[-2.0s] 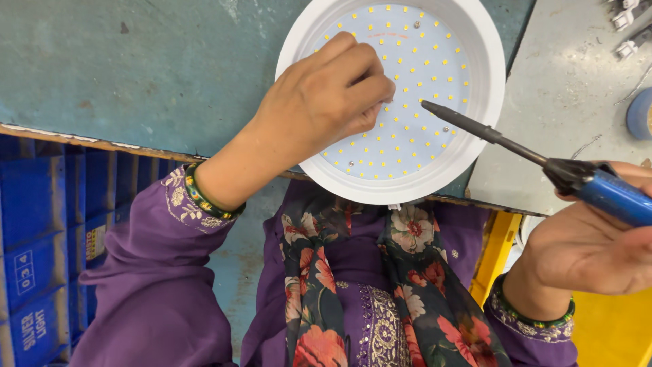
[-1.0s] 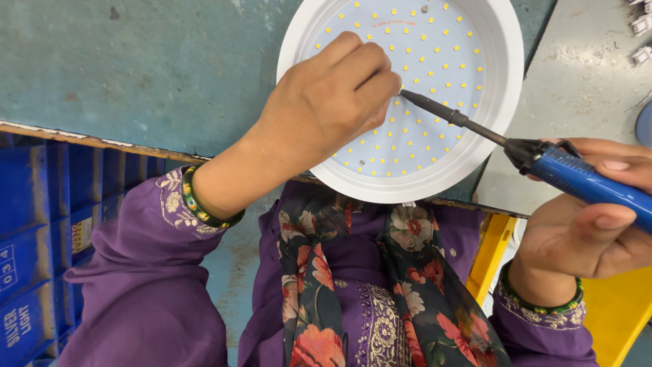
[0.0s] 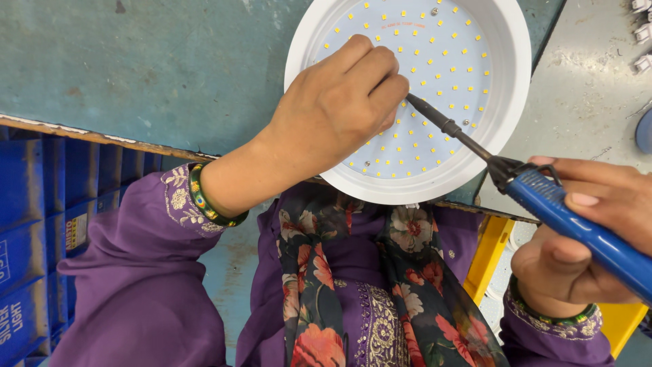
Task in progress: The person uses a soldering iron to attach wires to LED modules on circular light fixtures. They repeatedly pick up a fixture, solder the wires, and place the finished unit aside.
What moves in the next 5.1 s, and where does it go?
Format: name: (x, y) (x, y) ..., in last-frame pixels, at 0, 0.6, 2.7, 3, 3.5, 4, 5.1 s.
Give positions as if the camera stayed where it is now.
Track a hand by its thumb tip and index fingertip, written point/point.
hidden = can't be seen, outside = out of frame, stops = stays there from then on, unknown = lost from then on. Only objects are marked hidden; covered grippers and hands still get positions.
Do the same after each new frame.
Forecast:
blue soldering iron: (530, 189) (537, 191) (651, 252) outside outside (650, 244) (638, 241)
round white LED light fixture: (407, 88) (407, 88) hidden (393, 59) (419, 93) stops
right hand: (641, 245)/(605, 203) (642, 255)/(601, 211) outside outside outside outside/(639, 255) outside/(638, 252)

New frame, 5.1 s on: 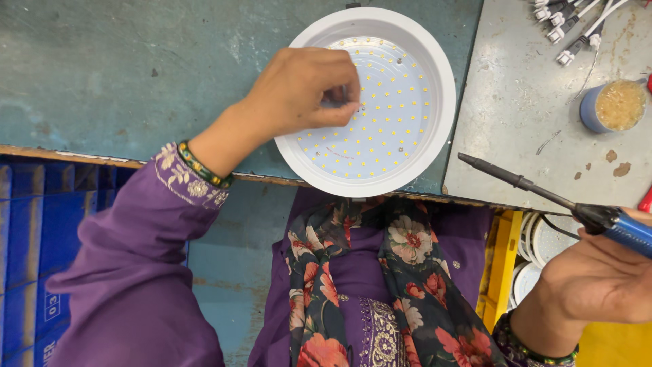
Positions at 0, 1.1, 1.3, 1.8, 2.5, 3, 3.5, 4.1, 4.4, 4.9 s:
blue soldering iron: (596, 217) (584, 196) (587, 194) (561, 180) (522, 160) (510, 158) (503, 157) (498, 166) (496, 167) (528, 165)
left hand: (355, 109)/(348, 99) (366, 120)/(371, 113) (364, 119)/(359, 110) (360, 123)/(356, 120) (352, 124)/(354, 119) (357, 122)/(353, 121) (351, 121)/(352, 118) (350, 121)/(352, 118) (351, 122)/(352, 119) (355, 124)/(350, 121)
right hand: outside/(600, 228) outside/(599, 207) (651, 262)/(595, 205) (623, 246)/(577, 191) (581, 221)/(553, 170) (576, 216)/(550, 168) (572, 213)/(547, 168) (570, 218)/(547, 172) (573, 218)/(546, 174) (591, 226)/(556, 182)

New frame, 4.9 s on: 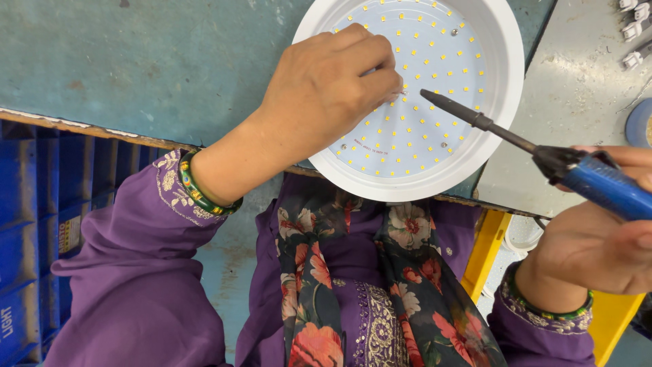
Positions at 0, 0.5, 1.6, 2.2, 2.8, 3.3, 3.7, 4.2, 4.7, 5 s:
blue soldering iron: (570, 169) (645, 207) outside outside (649, 237) outside (616, 79) (615, 102) (628, 136) (575, 115)
round white LED light fixture: hidden hidden hidden outside (396, 58) (398, 63) (391, 64) (394, 66) (390, 71) (389, 79)
left hand: (385, 94)/(380, 90) (377, 115)/(397, 88) outside outside (394, 89)/(406, 69) (400, 77)/(397, 63) (390, 81)/(388, 69) (386, 85)/(392, 73) (380, 74)/(390, 71) (398, 95)/(399, 79)
right hand: (633, 249)/(597, 192) outside outside outside outside/(640, 265) outside outside/(629, 83) outside/(609, 124) outside/(633, 150) (627, 155)/(579, 132)

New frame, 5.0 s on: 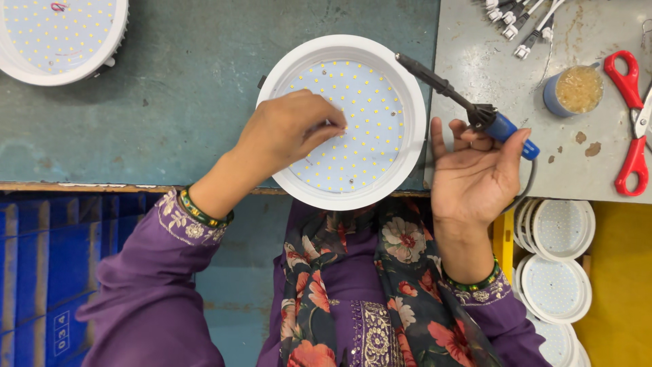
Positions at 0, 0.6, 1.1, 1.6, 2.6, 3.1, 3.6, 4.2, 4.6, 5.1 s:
blue soldering iron: (483, 117) (556, 166) (511, 203) (454, 196) (442, 193) (439, 192) (429, 191) (438, 191) (506, 181) (542, 196)
round white LED light fixture: (341, 122) (350, 122) (354, 126) (354, 126) (354, 126) (354, 126) (354, 126) (354, 126) (327, 120) (332, 102)
left hand: (340, 133)/(337, 122) (339, 133)/(340, 125) (337, 136)/(338, 131) (332, 141)/(333, 127) (332, 139)/(332, 129) (333, 138)/(332, 129) (334, 139)/(332, 129) (334, 141)/(333, 127) (348, 210)/(360, 170) (263, 116)/(278, 106)
right hand: (534, 138)/(488, 129) (606, 203)/(573, 171) (573, 247)/(549, 201) (486, 238)/(496, 204) (462, 224)/(480, 195) (457, 222)/(476, 193) (447, 222)/(463, 193) (459, 225)/(481, 190) (558, 229)/(537, 186) (608, 244)/(588, 201)

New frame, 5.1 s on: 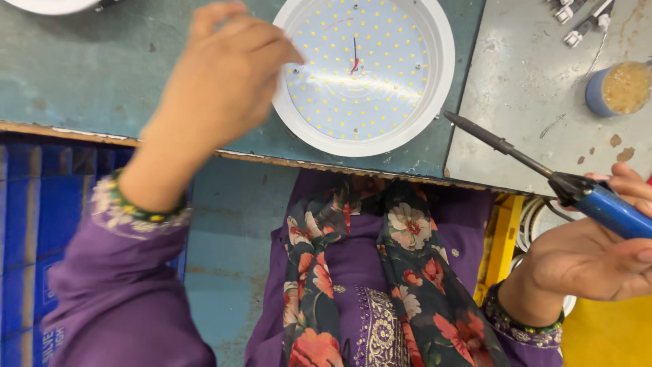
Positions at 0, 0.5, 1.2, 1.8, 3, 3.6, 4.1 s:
blue soldering iron: (579, 192) (590, 199) (591, 202) (592, 195) (507, 148) (500, 145) (497, 143)
round white LED light fixture: (361, 67) (361, 67) (355, 61) (374, 92) stops
left hand: (286, 73)/(303, 63) (337, 72)/(349, 66) (351, 61)/(350, 52) (364, 100)/(373, 88) (361, 103)/(364, 95) stops
right hand: (649, 248)/(629, 201) outside/(632, 203) outside/(613, 215) outside/(631, 195) (564, 178)/(557, 146) (556, 175)/(549, 142) (552, 174)/(545, 139)

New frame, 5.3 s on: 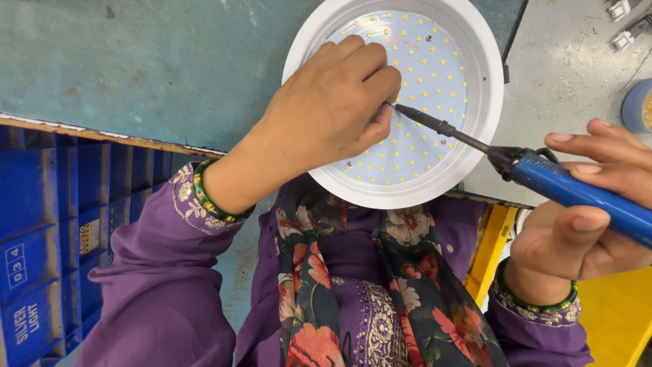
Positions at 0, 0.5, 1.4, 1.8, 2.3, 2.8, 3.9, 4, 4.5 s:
blue soldering iron: (530, 170) (527, 168) (590, 193) (650, 227) (640, 204) (651, 206) outside outside outside
round white LED light fixture: (392, 98) (392, 98) (392, 98) (392, 98) (333, 0) outside hidden hidden hidden
left hand: (384, 107)/(379, 95) (386, 101)/(382, 88) (387, 107)/(382, 96) (353, 129)/(364, 66) (285, 109)/(301, 103) outside unknown
right hand: (592, 214)/(593, 169) (580, 210)/(583, 165) outside/(626, 198) outside outside/(647, 222) outside/(651, 222) outside outside outside

